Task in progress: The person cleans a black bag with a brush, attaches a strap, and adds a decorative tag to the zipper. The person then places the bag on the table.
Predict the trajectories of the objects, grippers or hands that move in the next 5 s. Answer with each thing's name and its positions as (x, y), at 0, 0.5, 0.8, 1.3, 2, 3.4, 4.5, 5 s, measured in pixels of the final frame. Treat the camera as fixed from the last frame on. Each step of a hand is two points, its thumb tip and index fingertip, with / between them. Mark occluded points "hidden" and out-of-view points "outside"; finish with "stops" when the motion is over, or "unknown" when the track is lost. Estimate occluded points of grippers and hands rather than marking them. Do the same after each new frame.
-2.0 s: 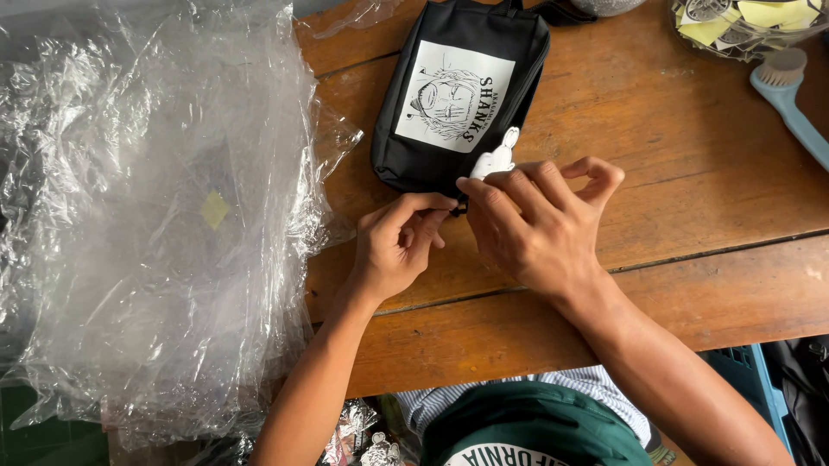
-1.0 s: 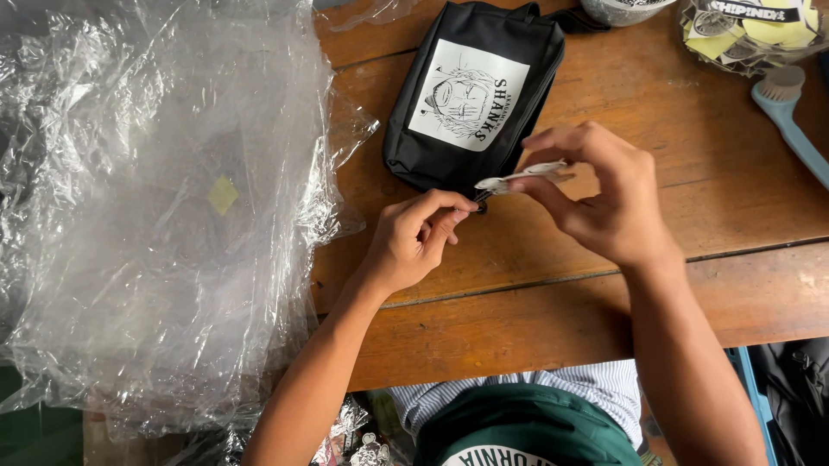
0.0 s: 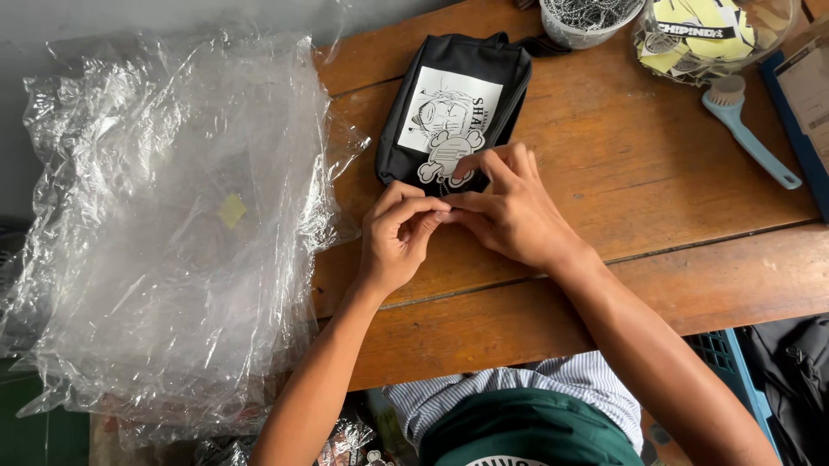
skull-and-crossbones tag with string: (451, 157) (443, 153) (438, 152) (433, 143) (404, 144) (455, 147) (451, 156) (446, 164)
left hand: (442, 208)/(447, 207) (445, 193)/(433, 187) (446, 186)/(439, 180) (435, 175)/(440, 167) (423, 181)/(424, 171) (441, 196)/(438, 179) (435, 198)/(419, 167) (430, 203)/(396, 149)
right hand: (446, 214)/(446, 204) (459, 208)/(457, 203) (459, 210)/(459, 203) (456, 189)/(458, 187) (451, 193)/(445, 198) (451, 186)/(446, 169) (450, 187)/(443, 187) (451, 190)/(436, 195)

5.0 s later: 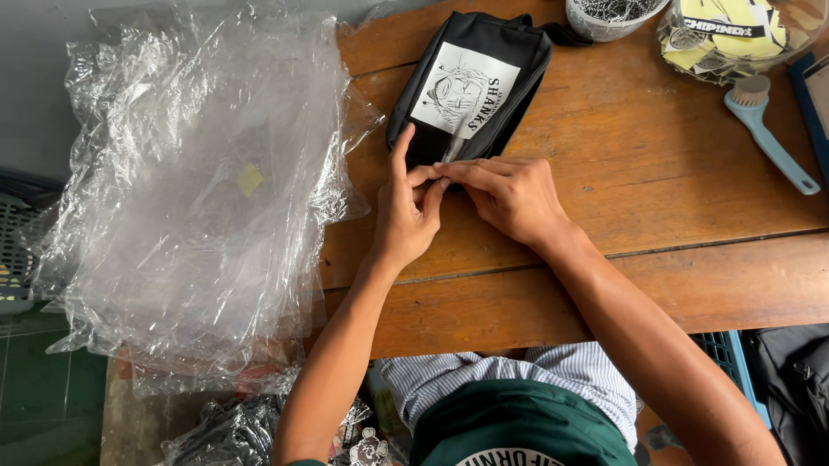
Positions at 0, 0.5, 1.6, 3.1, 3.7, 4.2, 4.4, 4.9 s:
skull-and-crossbones tag with string: (456, 145) (469, 138) (470, 132) (445, 138) stops
left hand: (439, 184)/(409, 128) (441, 179)/(410, 127) (439, 169)/(450, 155) (443, 175)/(428, 146) (446, 172)/(436, 157) (442, 168)/(450, 158) (445, 168)/(446, 156) (442, 170)/(431, 152)
right hand: (458, 170)/(444, 174) (459, 169)/(466, 168) (458, 168)/(452, 174) (459, 170)/(459, 168) (461, 167)/(462, 164) (461, 167)/(460, 161) (461, 167)/(459, 162) (459, 167)/(455, 154)

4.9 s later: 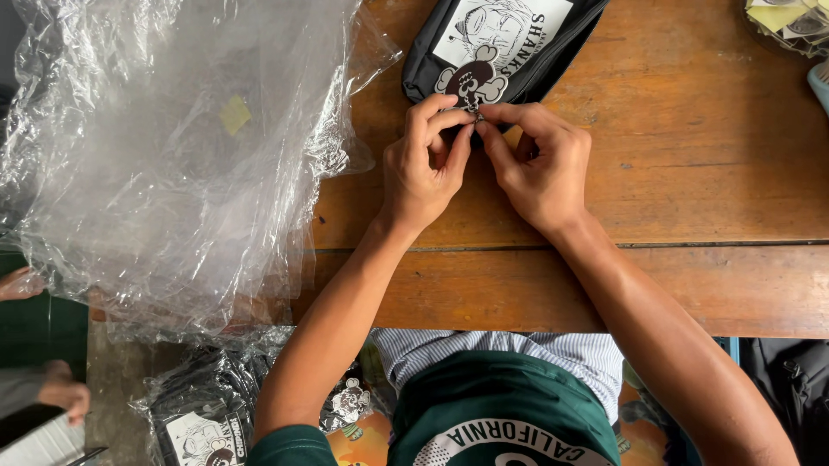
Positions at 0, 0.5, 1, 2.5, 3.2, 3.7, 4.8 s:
black zip bag with white SHANKS print: (504, 34) (505, 27) (495, 20) (474, 26) (477, 23) (479, 24) (471, 22)
skull-and-crossbones tag with string: (471, 82) (470, 77) (463, 74) (452, 80) (458, 91) (457, 93) (465, 103)
left hand: (463, 127)/(454, 103) (470, 128)/(456, 99) (466, 126)/(459, 101) (462, 133)/(445, 97) (460, 128)/(445, 101) (461, 126)/(464, 114) (460, 127)/(468, 129)
right hand: (484, 125)/(483, 108) (487, 123)/(488, 96) (483, 118)/(477, 111) (460, 106)/(453, 93) (475, 126)/(471, 120) (480, 125)/(474, 120) (490, 130)/(484, 129)

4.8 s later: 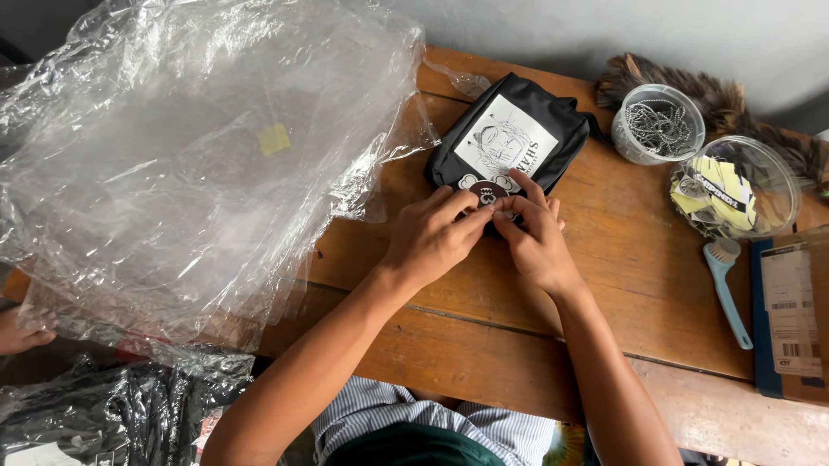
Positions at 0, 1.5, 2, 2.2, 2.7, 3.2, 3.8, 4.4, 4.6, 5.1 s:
black zip bag with white SHANKS print: (509, 140) (520, 140) (524, 138) (526, 137) (529, 136) (533, 135) (541, 135) (535, 161) (536, 169) (537, 176)
skull-and-crossbones tag with string: (487, 194) (499, 188) (511, 184) (516, 183) (520, 181) (523, 182) (520, 174) (492, 184) (490, 186) (480, 185)
left hand: (481, 211)/(487, 215) (471, 215)/(479, 211) (470, 216)/(479, 210) (469, 218)/(467, 226) (472, 218)/(464, 228) (467, 228)/(467, 232) (498, 223)/(493, 190) (467, 204)/(478, 172) (469, 207)/(479, 161) (462, 207)/(479, 161)
right hand: (499, 220)/(491, 218) (498, 213)/(496, 204) (514, 201)/(506, 199) (517, 201)/(511, 200) (517, 201)/(513, 197) (515, 207)/(516, 201) (517, 204)/(548, 172) (528, 219)/(540, 197) (535, 209)/(542, 198) (548, 228)/(546, 214)

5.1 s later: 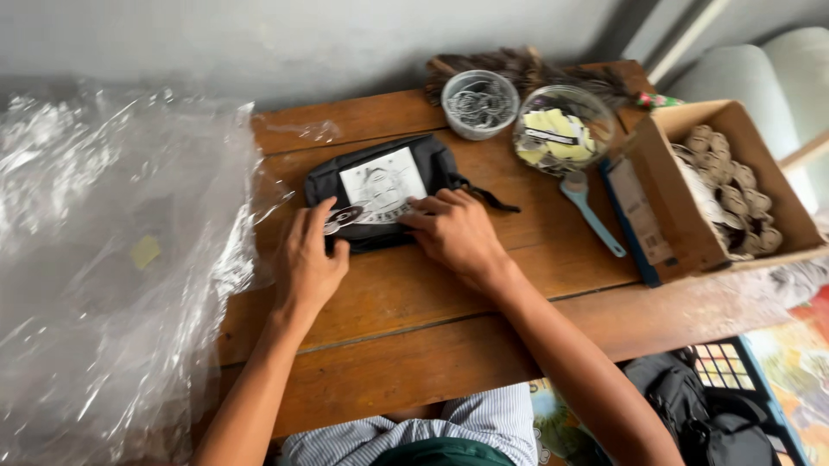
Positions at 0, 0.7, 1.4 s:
black zip bag with white SHANKS print: (383, 190) (382, 198) (357, 165)
skull-and-crossbones tag with string: (343, 217) (353, 235) (327, 196)
left hand: (338, 242)/(330, 198) (373, 260)/(335, 201) (351, 238)/(341, 200)
right hand: (412, 230)/(403, 219) (411, 238)/(408, 210) (382, 211)/(370, 191)

